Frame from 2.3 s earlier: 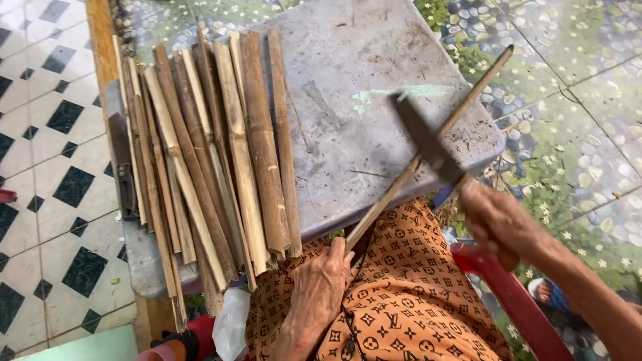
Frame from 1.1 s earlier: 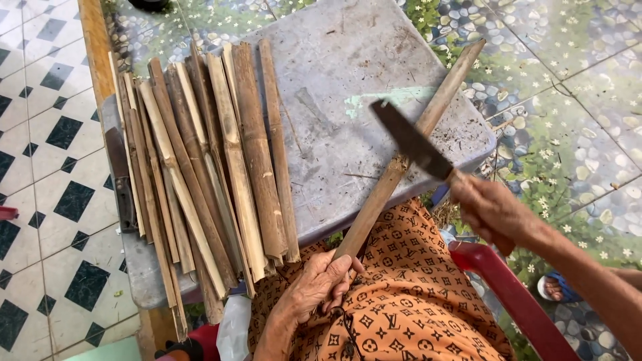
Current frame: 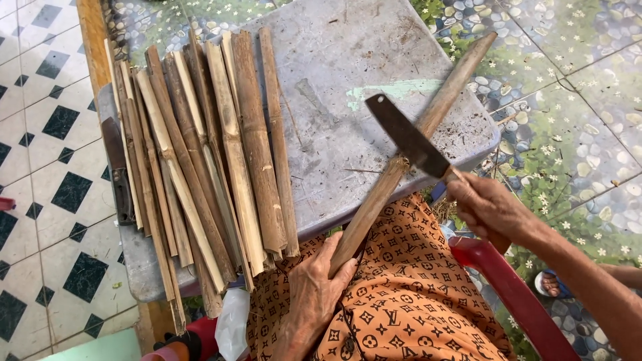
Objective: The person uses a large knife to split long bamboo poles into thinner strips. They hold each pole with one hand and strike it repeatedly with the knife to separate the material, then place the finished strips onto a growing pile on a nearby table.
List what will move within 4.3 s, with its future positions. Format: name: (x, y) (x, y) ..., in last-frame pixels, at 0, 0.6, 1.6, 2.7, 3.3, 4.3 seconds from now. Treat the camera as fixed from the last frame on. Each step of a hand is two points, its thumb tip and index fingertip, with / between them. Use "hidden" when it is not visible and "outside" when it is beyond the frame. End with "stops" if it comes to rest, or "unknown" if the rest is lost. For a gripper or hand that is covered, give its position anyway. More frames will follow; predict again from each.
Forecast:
large knife with wooden handle: (432, 163) (455, 146) (438, 165) (421, 169) (415, 164) (386, 176)
long split bamboo piece with a knot: (400, 163) (406, 158) (405, 161) (414, 157) (418, 152) (419, 152)
left hand: (353, 260)/(336, 232) (356, 256)/(340, 227) (361, 255)/(344, 227) (364, 266)/(368, 257) (365, 258)/(363, 246) (360, 258)/(365, 255)
right hand: (458, 189)/(450, 202) (470, 168)/(464, 189) (452, 188)/(457, 211) (454, 211)/(459, 203) (422, 214)/(421, 218) (406, 216)/(409, 209)

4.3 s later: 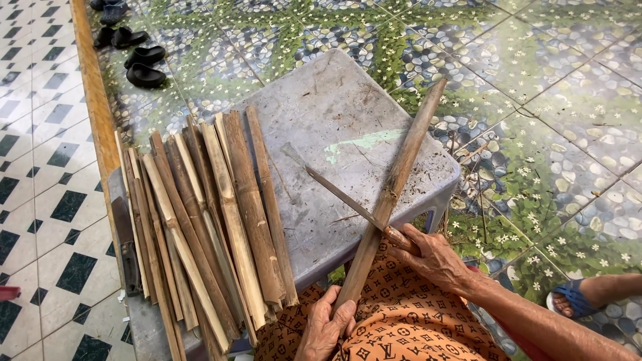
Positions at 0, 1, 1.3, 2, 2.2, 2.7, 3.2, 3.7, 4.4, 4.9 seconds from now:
large knife with wooden handle: (368, 217) (369, 216) (369, 216) (372, 213) (382, 202) (415, 184) (425, 178) (431, 175) (423, 202) (435, 175)
long split bamboo piece with a knot: (391, 192) (391, 193) (390, 193) (390, 194) (390, 195) (389, 196) (390, 196) (390, 198) (392, 205) (395, 200)
left hand: (354, 296)/(360, 293) (355, 295)/(359, 291) (355, 298)/(358, 295) (353, 297)/(361, 296) (350, 297)/(361, 299) (360, 308)/(335, 280) (352, 305)/(334, 277) (352, 305)/(336, 278) (343, 306)/(353, 295) (352, 301)/(358, 299)
right hand: (392, 251)/(395, 244) (392, 250)/(394, 241) (390, 250)/(399, 247) (390, 247)/(398, 247) (400, 239)/(399, 233) (437, 210)/(433, 216) (445, 199)/(436, 213) (451, 194)/(445, 212) (452, 223)/(450, 241) (452, 194)/(449, 214)

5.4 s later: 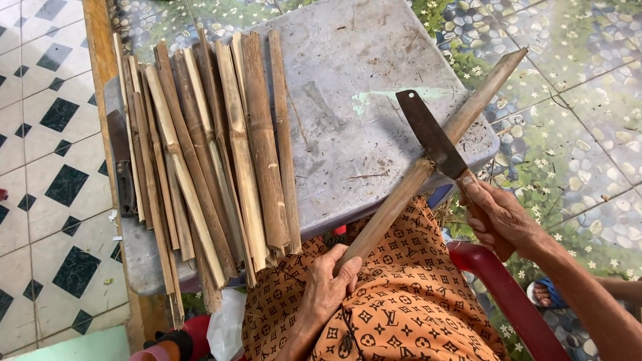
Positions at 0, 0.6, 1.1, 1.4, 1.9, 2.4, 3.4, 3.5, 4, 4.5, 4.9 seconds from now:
large knife with wooden handle: (451, 163) (460, 165) (482, 141) (480, 143) (523, 134) (419, 194) (467, 162) (484, 143) (504, 132) (443, 150) (443, 148)
long split bamboo piece with a knot: (424, 166) (427, 164) (429, 161) (428, 159) (397, 133) (344, 105) (359, 115) (360, 115) (409, 154) stops
left hand: (359, 260)/(360, 264) (360, 259)/(365, 261) (359, 260)/(362, 262) (360, 257)/(362, 263) (339, 255)/(345, 249) (315, 240)/(325, 240) (321, 243)/(327, 243) (321, 244)/(327, 242) (346, 254)/(350, 261) (348, 249)/(355, 257) (347, 248)/(351, 256)
right hand: (473, 190)/(466, 207) (473, 191)/(477, 223) (502, 175)/(504, 188) (494, 174)/(485, 186) (530, 166)/(514, 176) (460, 222)/(454, 228) (497, 194)/(491, 200) (509, 173)/(508, 193) (516, 168)/(502, 176) (458, 180)/(444, 194) (456, 179)/(441, 193)

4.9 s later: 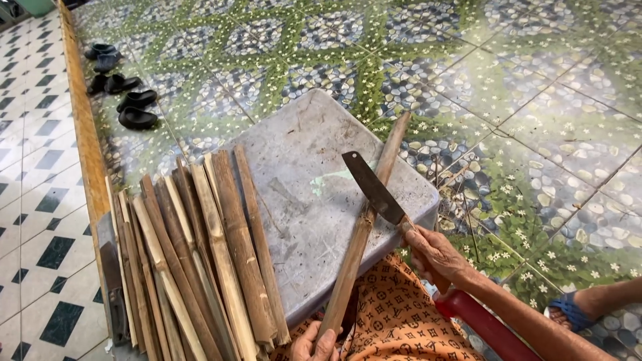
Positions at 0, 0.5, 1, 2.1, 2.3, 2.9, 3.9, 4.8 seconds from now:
large knife with wooden handle: (391, 211) (397, 211) (405, 199) (416, 184) (403, 189) (387, 221) (387, 221) (415, 189)
right hand: (410, 234)/(403, 249) (418, 232)/(415, 246) (423, 217)/(421, 239) (437, 209)/(437, 227) (428, 206)/(426, 226) (409, 237)/(417, 259) (410, 239)/(421, 263) (426, 217)/(427, 234)

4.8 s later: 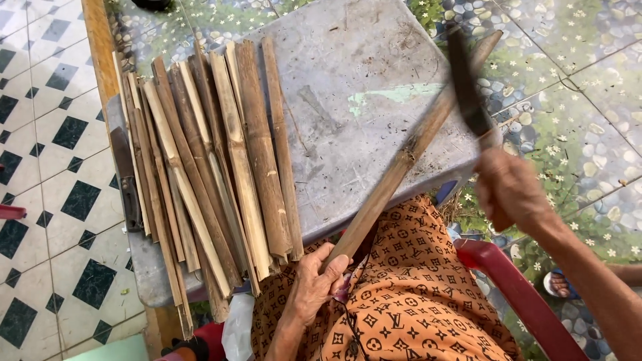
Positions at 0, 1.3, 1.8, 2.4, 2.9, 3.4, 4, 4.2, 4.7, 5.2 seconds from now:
large knife with wooden handle: (480, 122) (444, 141) (446, 153) (452, 138) (436, 159) (438, 158) (430, 161) (436, 153) hidden hidden
long split bamboo piece with a knot: (406, 155) (410, 155) (410, 161) (408, 155) (405, 157) (403, 160) (395, 164) (392, 164) (378, 189) (384, 166)
right hand: (482, 159)/(478, 178) (463, 180)/(479, 182) (475, 178)/(474, 205) (476, 164)/(468, 189) (460, 186)/(459, 208) (471, 178)/(469, 203) (436, 199)/(430, 209) (439, 188)/(440, 192) unknown

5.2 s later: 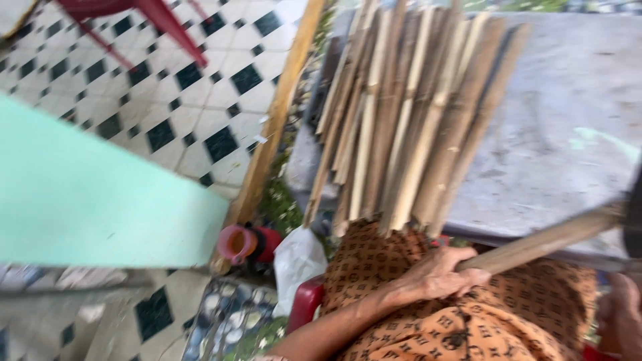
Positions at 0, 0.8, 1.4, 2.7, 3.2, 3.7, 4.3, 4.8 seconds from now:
large knife with wooden handle: hidden outside outside outside outside outside (631, 237) (587, 234)
long split bamboo piece with a knot: (612, 214) (623, 219) (616, 219) outside (638, 240) outside (572, 156) (564, 164)
left hand: (487, 277)/(476, 282) (496, 278)/(487, 273) (486, 274)/(477, 258) (486, 284)/(502, 253) (488, 284)/(501, 254) (495, 284)/(508, 252) (493, 284)/(492, 227) (437, 200)/(430, 165)

